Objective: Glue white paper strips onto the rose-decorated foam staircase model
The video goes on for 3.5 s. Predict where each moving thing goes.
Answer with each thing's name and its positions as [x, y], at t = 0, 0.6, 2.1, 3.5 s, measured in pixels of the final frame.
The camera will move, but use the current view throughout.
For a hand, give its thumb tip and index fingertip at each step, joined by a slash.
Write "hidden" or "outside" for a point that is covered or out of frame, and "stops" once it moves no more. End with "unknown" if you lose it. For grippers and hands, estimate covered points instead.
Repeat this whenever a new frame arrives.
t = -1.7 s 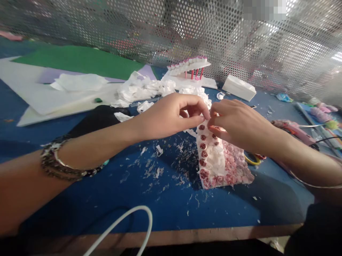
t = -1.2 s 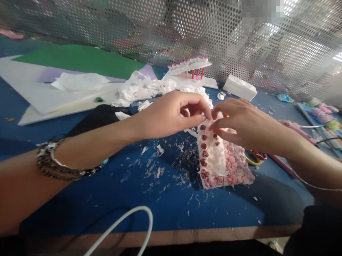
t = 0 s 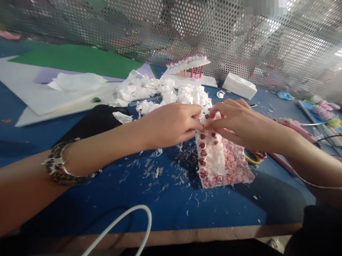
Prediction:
rose-decorated foam staircase model: [219, 156] [219, 156] [221, 156] [226, 153]
left hand: [195, 128]/[200, 133] [199, 125]/[199, 128] [198, 128]/[198, 128] [204, 115]/[219, 98]
right hand: [218, 128]/[209, 132] [216, 133]/[208, 136] [218, 127]/[215, 132] [264, 92]/[256, 93]

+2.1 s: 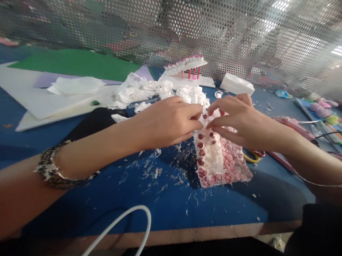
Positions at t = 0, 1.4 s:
left hand: [196, 128]/[196, 129] [200, 115]/[215, 99]
right hand: [215, 127]/[213, 132] [260, 92]/[252, 92]

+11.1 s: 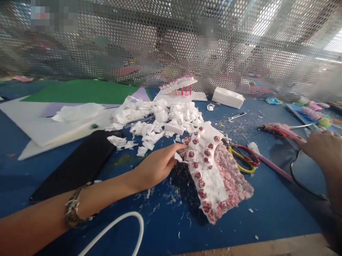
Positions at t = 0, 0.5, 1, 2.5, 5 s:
pink hot glue gun: [286, 133] [305, 115] [287, 100] [234, 113] [238, 94]
white tissue paper strip: [178, 156] [181, 163] [182, 164] [181, 169] [181, 169]
left hand: [173, 158]/[186, 148] [172, 160]/[185, 159] [172, 160]/[184, 164] [172, 162]/[184, 167] [175, 162]/[182, 167]
right hand: [290, 136]/[307, 136] [311, 130]/[323, 125] [279, 123]/[282, 113] [252, 126]/[249, 111] [251, 124]/[259, 92]

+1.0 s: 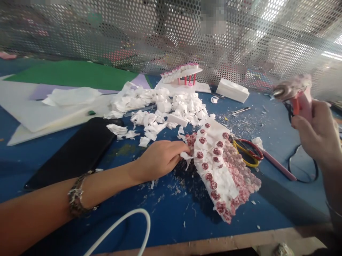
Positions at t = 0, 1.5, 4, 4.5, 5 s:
pink hot glue gun: [299, 94] [245, 105] [253, 84] [298, 111] [274, 127]
white tissue paper strip: [186, 156] [185, 161] [185, 161] [180, 140] [193, 141]
left hand: [177, 151]/[188, 156] [176, 154]/[187, 159] [179, 154]/[185, 159] [179, 143]/[183, 144] unknown
right hand: [288, 118]/[293, 109] [266, 120]/[263, 103] [266, 116]/[279, 82] [294, 120]/[304, 121] [278, 135]/[282, 136]

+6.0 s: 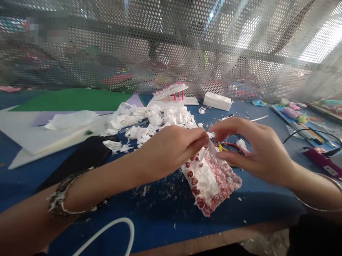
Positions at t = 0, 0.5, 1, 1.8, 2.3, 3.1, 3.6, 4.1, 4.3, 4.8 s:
white tissue paper strip: [211, 144] [201, 137] [199, 134] [183, 102] [192, 114] [195, 130] [176, 164] [133, 113] [141, 121] [147, 122]
left hand: [205, 140]/[199, 150] [198, 132]/[201, 140] [191, 116]/[189, 131] [173, 93]/[177, 104] [181, 106]/[183, 113] [198, 135]/[189, 143] [199, 148]/[179, 167] [150, 77]/[140, 108] [158, 90]/[148, 117] [159, 98]/[154, 119]
right hand: [218, 149]/[213, 131] [207, 130]/[201, 133] [212, 151]/[214, 162] [198, 146]/[195, 148] [200, 137]/[200, 133] [201, 132]/[199, 134] [207, 156]/[206, 164] [210, 142]/[202, 147] [198, 143]/[196, 147] [192, 146]/[197, 153]

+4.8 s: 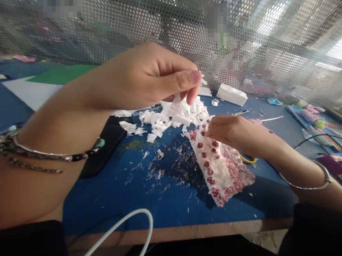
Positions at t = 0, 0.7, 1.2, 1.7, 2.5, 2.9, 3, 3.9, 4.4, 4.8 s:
white tissue paper strip: [177, 104] [176, 97] [176, 97] [176, 99] [211, 115] [213, 115] [214, 114] [191, 74] [200, 88] [200, 85]
left hand: [201, 76]/[181, 102] [199, 70]/[181, 101] [199, 69]/[182, 101] [197, 72]/[183, 101] [209, 113]/[215, 105] [217, 110]/[212, 117] [220, 108]/[211, 123] [195, 60]/[192, 83] [204, 78]/[200, 98] [202, 77]/[197, 98]
right hand: [212, 137]/[215, 144] [214, 135]/[209, 137] [211, 137]/[211, 141] [211, 136]/[211, 142] [211, 118]/[216, 92] [224, 112]/[218, 116] [230, 109]/[223, 111] [224, 138]/[216, 141] [211, 142]/[213, 149] [218, 139]/[216, 146]

